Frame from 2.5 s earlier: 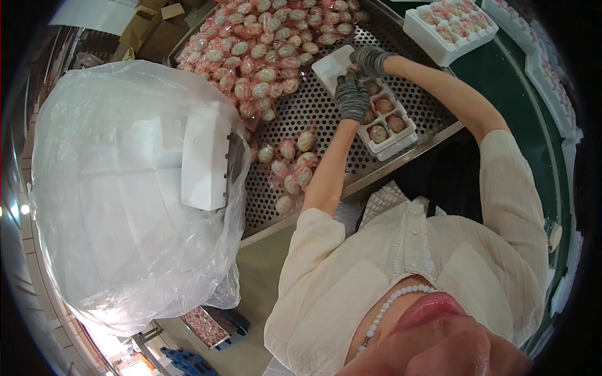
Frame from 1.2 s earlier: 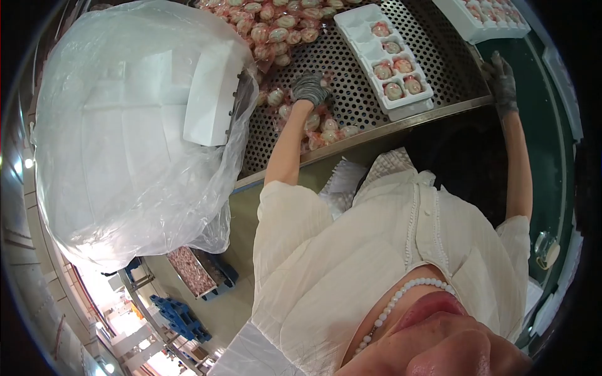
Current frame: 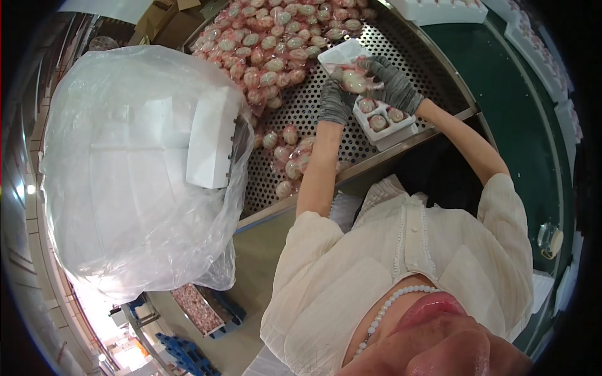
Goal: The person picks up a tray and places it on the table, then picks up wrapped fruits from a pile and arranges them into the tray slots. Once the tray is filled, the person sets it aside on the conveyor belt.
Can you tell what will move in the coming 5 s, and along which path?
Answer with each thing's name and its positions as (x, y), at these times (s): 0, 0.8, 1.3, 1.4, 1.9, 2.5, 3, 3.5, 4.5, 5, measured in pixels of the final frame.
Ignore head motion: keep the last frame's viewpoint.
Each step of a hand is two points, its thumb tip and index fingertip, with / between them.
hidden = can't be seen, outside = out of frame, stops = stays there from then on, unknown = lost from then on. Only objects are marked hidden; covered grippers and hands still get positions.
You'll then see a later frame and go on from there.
wrapped fruit: (355, 81) (351, 44) (344, 45) (343, 48) (348, 49) (349, 52) stops
wrapped fruit: hidden hidden hidden hidden hidden hidden hidden (308, 149) (360, 63) (362, 76)
left hand: (336, 70)/(342, 68) (343, 49)/(341, 47) (341, 58)/(339, 49) (342, 59)/(340, 49) (346, 62)/(341, 50) (348, 59)/(345, 53) (318, 124)/(312, 110) (311, 151)/(307, 145) (339, 70)/(348, 73) (343, 75)/(348, 76)
right hand: (365, 93)/(360, 65) (357, 51)/(361, 39) (351, 48)/(355, 43) (348, 50)/(353, 44) (347, 52)/(355, 45) (351, 50)/(352, 48) (385, 77)/(386, 67) (387, 82)/(389, 73) (368, 75)/(363, 53) (367, 89)/(365, 72)

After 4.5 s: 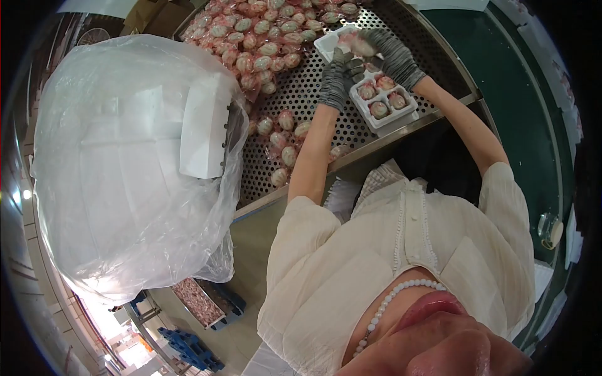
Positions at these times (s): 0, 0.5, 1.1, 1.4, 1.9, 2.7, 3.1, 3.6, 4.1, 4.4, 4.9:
wrapped fruit: (359, 45) (361, 58) (360, 70) (358, 71) (356, 70) (352, 74) stops
wrapped fruit: (304, 130) (304, 130) (304, 130) (304, 130) (304, 130) (304, 130) (304, 130) (302, 126) (338, 79) (350, 66) (342, 44)
left hand: (338, 52)/(346, 55) (342, 58)/(346, 58) (350, 67)/(351, 64) (344, 67)/(344, 62) (348, 70)/(352, 70) (346, 82)/(344, 72) (354, 85)/(350, 74) (313, 129)/(307, 115) (318, 72)/(322, 72) (327, 52)/(330, 53) (329, 42)/(326, 42)
right hand: (368, 58)/(363, 35) (366, 72)/(364, 55) (366, 68)/(362, 53) (363, 84)/(356, 52) (355, 68)/(363, 57) (352, 71)/(355, 64) (359, 66)/(364, 62) (358, 73)/(352, 68) (344, 74)/(337, 67) (355, 52)/(351, 54) (342, 51)/(345, 35)

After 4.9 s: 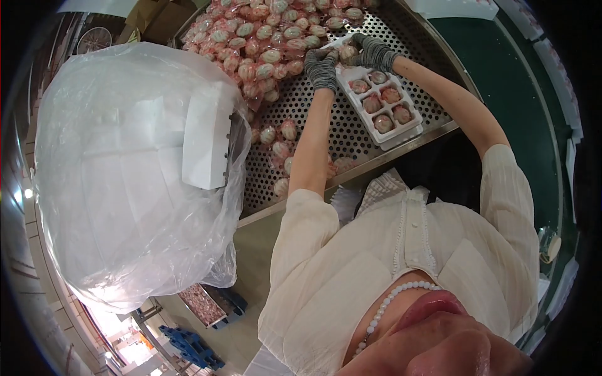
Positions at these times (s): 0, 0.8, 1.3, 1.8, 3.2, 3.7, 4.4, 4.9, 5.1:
wrapped fruit: (347, 54) (345, 69) (348, 69) hidden hidden hidden hidden (348, 70) (348, 70)
wrapped fruit: hidden hidden hidden hidden (350, 63) (356, 74) (348, 65) (337, 46) (330, 52)
left hand: (334, 52)/(331, 51) (344, 82)/(338, 65) (346, 81)/(338, 67) (348, 81)/(341, 70) (341, 70)/(344, 66) (342, 68)/(345, 62) (335, 59)/(338, 54) (325, 49)/(323, 47) (322, 53)/(322, 53)
right hand: (347, 62)/(350, 44) (345, 65)/(349, 57) (346, 64)/(352, 57) (349, 63)/(349, 56) (356, 68)/(351, 62) (359, 86)/(345, 59) (352, 77)/(342, 59) (334, 53)/(337, 38) (334, 57)/(336, 42)

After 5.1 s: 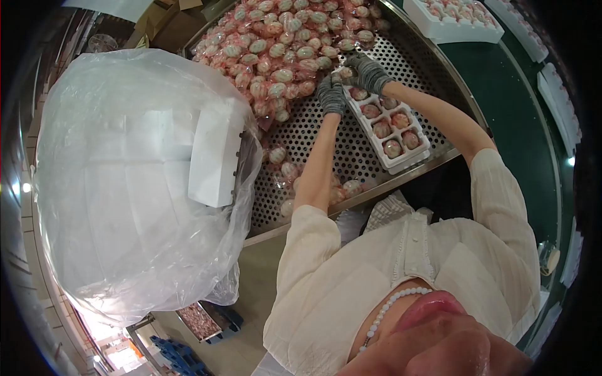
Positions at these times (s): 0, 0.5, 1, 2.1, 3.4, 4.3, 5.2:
white foam tray: (381, 115) (381, 115) (381, 115) (381, 115) (425, 66) (489, 59) (460, 24)
wrapped fruit: hidden (377, 86) (377, 86) (377, 86) (442, 39) (512, 57) hidden
wrapped fruit: hidden hidden hidden hidden (438, 8) (521, 56) hidden
wrapped fruit: (371, 111) (371, 111) (371, 111) (371, 111) (406, 63) (488, 44) hidden
wrapped fruit: (358, 94) (358, 94) (358, 94) (358, 94) (411, 31) (502, 42) hidden
wrapped fruit: (343, 74) (346, 75) (345, 75) hidden (407, 0) (510, 40) hidden
left hand: (335, 76)/(335, 75) (339, 85)/(335, 78) (348, 92)/(341, 80) (350, 89)/(345, 77) (405, 67)/(408, 59) (441, 119)/(434, 111) (339, 148)/(321, 140)
right hand: (347, 80)/(349, 65) (349, 73)/(347, 66) (349, 73)/(350, 68) (348, 73)/(351, 68) (451, 91)/(444, 79) (495, 68)/(497, 86) (480, 78)/(476, 71)

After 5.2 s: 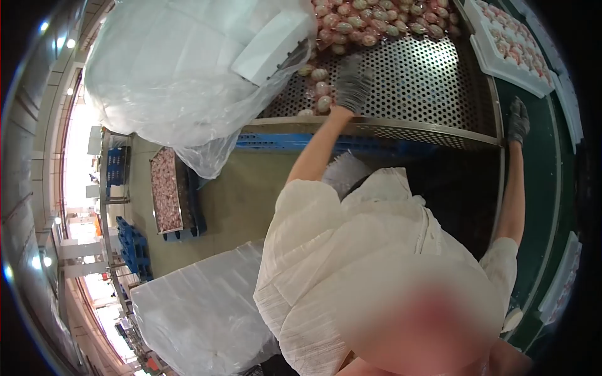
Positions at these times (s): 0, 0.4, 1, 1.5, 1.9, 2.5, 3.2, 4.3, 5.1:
white foam tray: (273, 47) (280, 48) (289, 53) (330, 44) (319, 59) (326, 60) (345, 77) (495, 137) (498, 147)
flat white foam lid: hidden hidden hidden hidden (242, 17) hidden hidden (454, 52) (426, 90)
large clear plastic bag of foam trays: (193, 70) (193, 70) (191, 64) (184, 48) (191, 50) (223, 4) outside hidden hidden
left hand: (369, 72)/(358, 61) (263, 46)/(236, 42) (265, 43)/(259, 42) (288, 31)/(301, 32) (246, 9)/(249, 10) outside (464, 94)/(469, 98) (463, 179)/(467, 176) (448, 157)/(453, 149)
right hand: (515, 103)/(515, 98) (514, 104)/(514, 99) (485, 94)/(482, 86) (394, 67)/(394, 46) (342, 68)/(356, 40) (332, 78)/(337, 81) (386, 102)/(377, 100) (497, 208)/(492, 186) (496, 209)/(492, 192)

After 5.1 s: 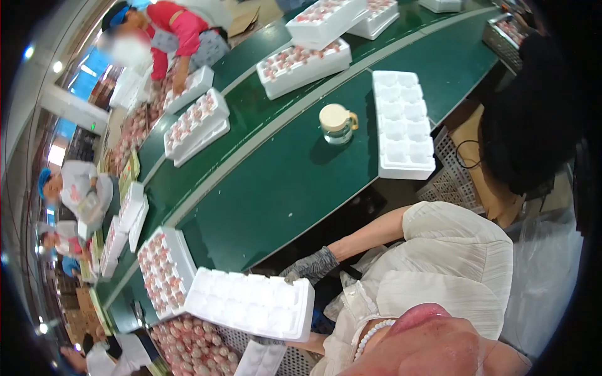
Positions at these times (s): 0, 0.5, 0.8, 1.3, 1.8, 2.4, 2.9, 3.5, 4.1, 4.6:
white foam tray: (250, 303) (235, 286) (228, 314) (246, 337) (242, 328) (254, 327) (257, 336) stops
flat white foam lid: (261, 360) outside (262, 375) (264, 371) (263, 353) (266, 356) hidden hidden hidden (263, 331)
wrapped fruit: hidden hidden hidden hidden hidden hidden outside outside (271, 359) (282, 329)
left hand: (290, 315)/(282, 310) (275, 370)/(274, 369) (276, 363)/(275, 366) (282, 352)/(278, 353) (270, 352)/(265, 349) (266, 364)/(261, 362) outside outside outside (298, 372)/(295, 369)
right hand: (287, 283)/(281, 289) (267, 287)/(261, 286) (247, 317)/(234, 311) (238, 331)/(240, 329) (248, 328)/(249, 320) (249, 325)/(241, 324) (249, 345)/(237, 344) outside (263, 358)/(261, 356) (273, 321)/(271, 319)

